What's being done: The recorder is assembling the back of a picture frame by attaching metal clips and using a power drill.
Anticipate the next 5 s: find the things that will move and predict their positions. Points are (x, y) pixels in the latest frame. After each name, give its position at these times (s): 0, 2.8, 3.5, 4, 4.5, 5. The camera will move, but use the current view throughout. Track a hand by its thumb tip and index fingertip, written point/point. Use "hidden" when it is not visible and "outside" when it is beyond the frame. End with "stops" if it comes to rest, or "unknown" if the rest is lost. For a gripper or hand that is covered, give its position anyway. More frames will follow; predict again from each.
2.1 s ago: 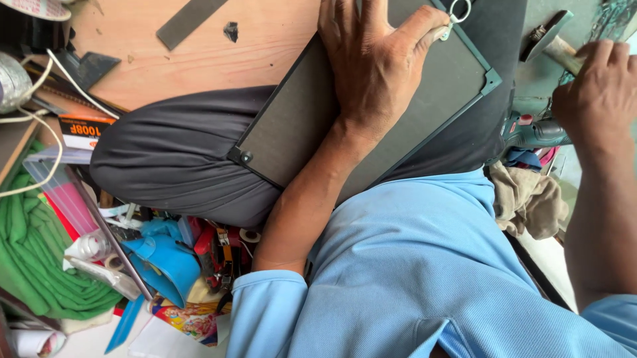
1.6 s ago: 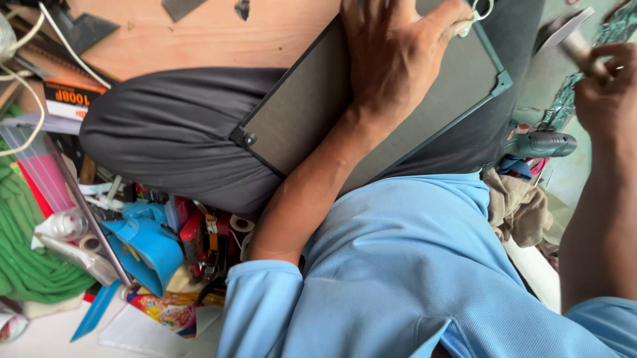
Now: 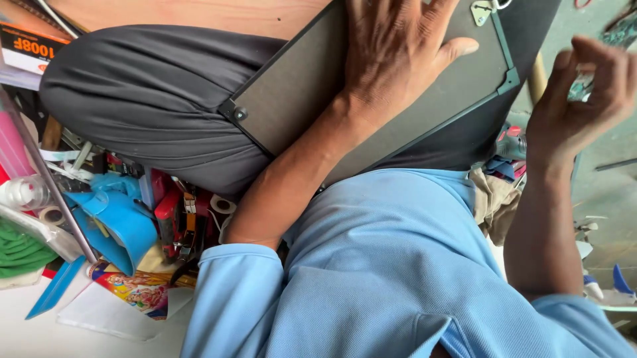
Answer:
left hand: (472, 40)/outside (480, 53)/outside (472, 53)/outside (481, 50)/outside (471, 53)/outside (470, 51)/outside

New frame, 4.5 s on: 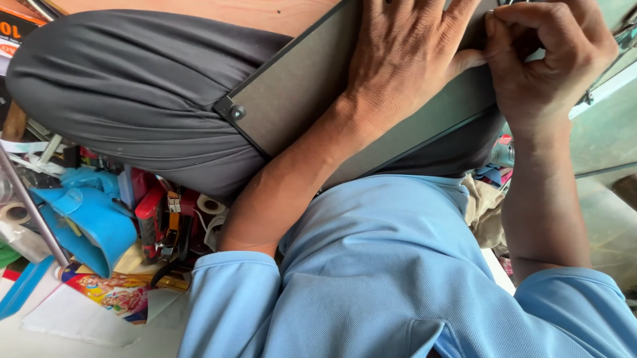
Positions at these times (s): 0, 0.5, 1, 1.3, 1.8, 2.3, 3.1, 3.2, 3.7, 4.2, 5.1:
black picture frame: (376, 78) (371, 78) (374, 77) (376, 77) (368, 82) (368, 74) stops
metal ring hanger clip: hidden hidden (497, 17) (500, 19) (498, 16) (496, 14) (495, 16) (495, 16) (495, 16) (494, 16) outside
left hand: (479, 56)/outside (478, 54)/outside (480, 52)/outside (479, 60)/outside (468, 69)/outside (477, 63)/outside (477, 65)/outside (476, 65)/outside (476, 67)/outside (475, 65)/outside (474, 62)/outside
right hand: (505, 29)/(505, 21) (498, 29)/(498, 19) (580, 53)/(591, 34) (514, 45)/(520, 35) (473, 30)/(491, 20) (508, 32)/(526, 31) (535, 30)/(534, 39) (534, 28)/(533, 34) (528, 27)/(532, 35) (501, 25)/(512, 23) (491, 25)/(490, 19)

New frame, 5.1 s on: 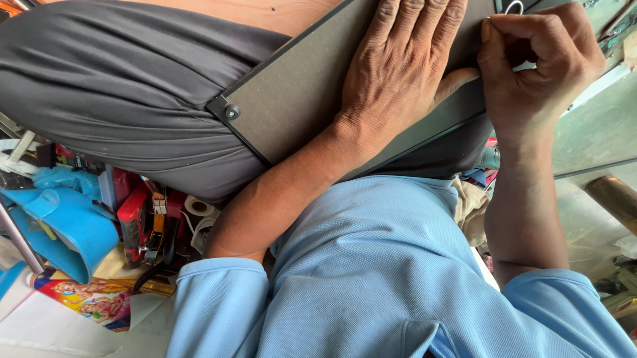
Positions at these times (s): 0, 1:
metal ring hanger clip: (512, 10) (497, 27)
right hand: (496, 35)/(496, 29) (522, 94)/(548, 69)

